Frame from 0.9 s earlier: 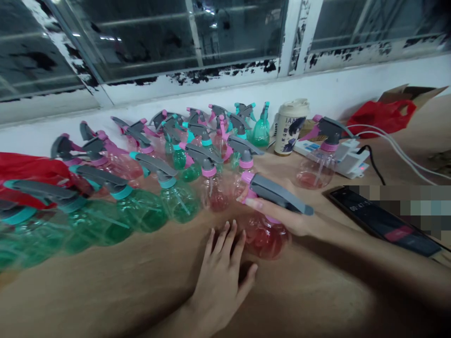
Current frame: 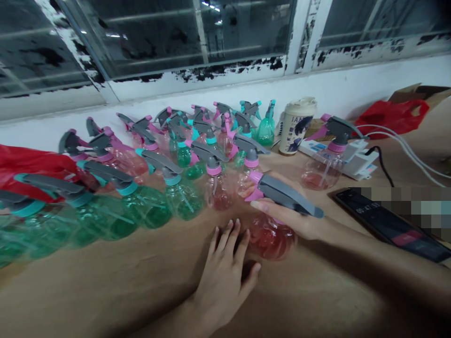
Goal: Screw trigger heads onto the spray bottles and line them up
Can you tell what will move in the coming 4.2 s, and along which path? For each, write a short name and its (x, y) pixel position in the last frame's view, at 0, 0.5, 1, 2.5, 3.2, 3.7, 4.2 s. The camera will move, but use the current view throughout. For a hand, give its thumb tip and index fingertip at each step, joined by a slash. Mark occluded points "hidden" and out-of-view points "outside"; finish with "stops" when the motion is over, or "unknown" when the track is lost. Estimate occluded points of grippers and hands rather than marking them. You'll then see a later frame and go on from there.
right hand: (253, 206)/(256, 201) (254, 201)/(250, 204) (255, 202)/(262, 211) (253, 204)/(262, 209) (253, 205)/(254, 208) (252, 202)/(265, 209) (260, 221)/(260, 210)

